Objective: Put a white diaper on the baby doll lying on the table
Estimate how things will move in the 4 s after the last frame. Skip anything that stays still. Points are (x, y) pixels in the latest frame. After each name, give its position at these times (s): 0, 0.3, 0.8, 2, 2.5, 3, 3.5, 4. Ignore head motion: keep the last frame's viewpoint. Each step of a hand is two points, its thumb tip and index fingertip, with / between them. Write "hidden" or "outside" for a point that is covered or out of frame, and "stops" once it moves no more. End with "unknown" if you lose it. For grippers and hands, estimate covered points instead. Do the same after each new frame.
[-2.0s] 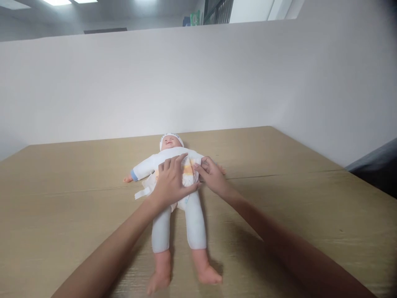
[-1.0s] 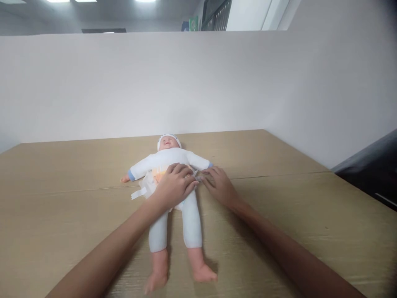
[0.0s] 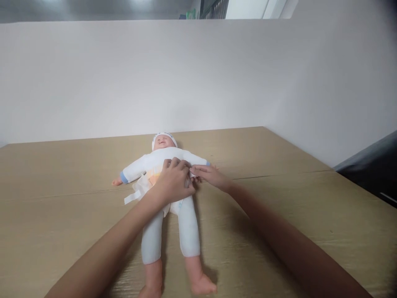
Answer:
left hand: (193, 183)/(190, 176) (188, 179)/(189, 163) (186, 179)/(187, 162) (149, 156)/(154, 151) (139, 196)/(133, 196) (133, 184)/(132, 186) (147, 174)/(145, 172) (158, 170)/(154, 165)
right hand: (189, 169)/(193, 178) (186, 166)/(189, 175) (181, 169)/(186, 177) (156, 192)/(148, 175) (139, 187)/(145, 180) (147, 173)/(148, 172) (151, 171)/(148, 164) (150, 152)/(152, 156)

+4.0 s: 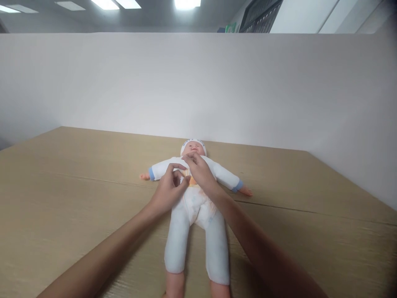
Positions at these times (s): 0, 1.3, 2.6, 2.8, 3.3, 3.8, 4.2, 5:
white diaper with orange print: (197, 199) (196, 199) (203, 199) (203, 199) (205, 199) stops
left hand: (190, 176)/(186, 170) (167, 172)/(164, 170) (197, 183)/(190, 178) (196, 186)/(192, 182) (192, 186)/(189, 184) (190, 186)/(189, 184) (194, 188)/(188, 184) (196, 218)/(188, 209)
right hand: (184, 155)/(184, 160) (173, 189)/(176, 188) (191, 170)/(176, 165) (191, 170)/(176, 166) (192, 171)/(177, 168) (190, 187)/(176, 172) (193, 189)/(176, 172) (221, 216)/(231, 208)

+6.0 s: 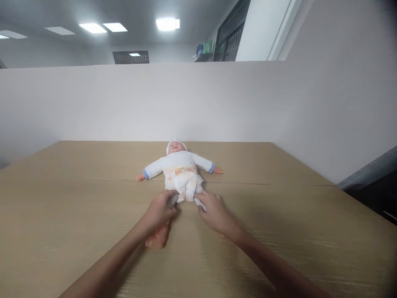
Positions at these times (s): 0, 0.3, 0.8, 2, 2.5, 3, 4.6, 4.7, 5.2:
left hand: (170, 210)/(180, 198) (172, 208)/(176, 202) (179, 199)/(175, 199) (178, 197)/(170, 197) (178, 196)/(170, 197) (178, 196)/(172, 196) (176, 196)/(166, 193) (175, 195)/(165, 192) (175, 206)/(169, 199)
right hand: (201, 204)/(193, 202) (201, 206)/(196, 202) (196, 202)/(195, 205) (192, 202)/(190, 202) (192, 204)/(198, 196) (191, 197)/(202, 189) (191, 193)/(186, 187) stops

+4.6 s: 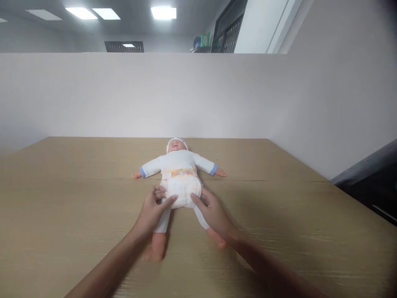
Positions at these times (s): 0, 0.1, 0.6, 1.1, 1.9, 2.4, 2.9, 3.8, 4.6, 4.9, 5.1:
left hand: (175, 195)/(165, 192) (174, 194)/(163, 191) (174, 205)/(167, 198) (177, 199)/(172, 199) (180, 206)/(178, 205) (180, 208)/(180, 204) (182, 212)/(181, 212) (175, 195)/(173, 209) (174, 192)/(168, 206) stops
right hand: (191, 192)/(186, 185) (191, 192)/(186, 186) (189, 192)/(186, 186) (186, 205)/(187, 190) (191, 207)/(189, 200) (191, 211)/(190, 208) (192, 212)/(189, 209) (190, 195)/(190, 204) (187, 205)/(186, 193) stops

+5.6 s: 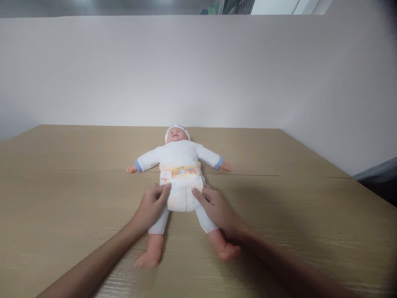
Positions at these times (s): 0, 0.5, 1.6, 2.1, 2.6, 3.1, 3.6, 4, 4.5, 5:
left hand: (172, 185)/(163, 202) (171, 186)/(166, 204) (172, 205)/(180, 181) (180, 212)/(185, 179) (168, 235)/(189, 182) (167, 207)/(189, 181) (167, 202)/(187, 181) (171, 216)/(188, 181) (182, 204)/(189, 181) (181, 202)/(189, 180)
right hand: (192, 188)/(195, 203) (193, 188)/(201, 205) (192, 206)/(187, 177) (189, 210)/(187, 175) (202, 205)/(189, 176) (195, 197)/(188, 176) (198, 203)/(187, 178) (196, 204)/(186, 178) stops

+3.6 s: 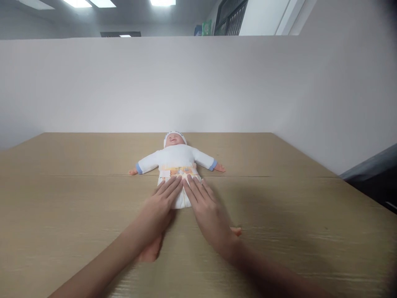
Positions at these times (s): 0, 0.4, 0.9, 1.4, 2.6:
left hand: (166, 204)/(185, 183) (170, 217)/(185, 182) (180, 205)/(186, 182) (179, 203)/(186, 182) (156, 167)/(150, 157)
right hand: (195, 203)/(184, 179) (193, 205)/(183, 179) (190, 205)/(181, 180) (192, 203)/(183, 180) (205, 166)/(208, 157)

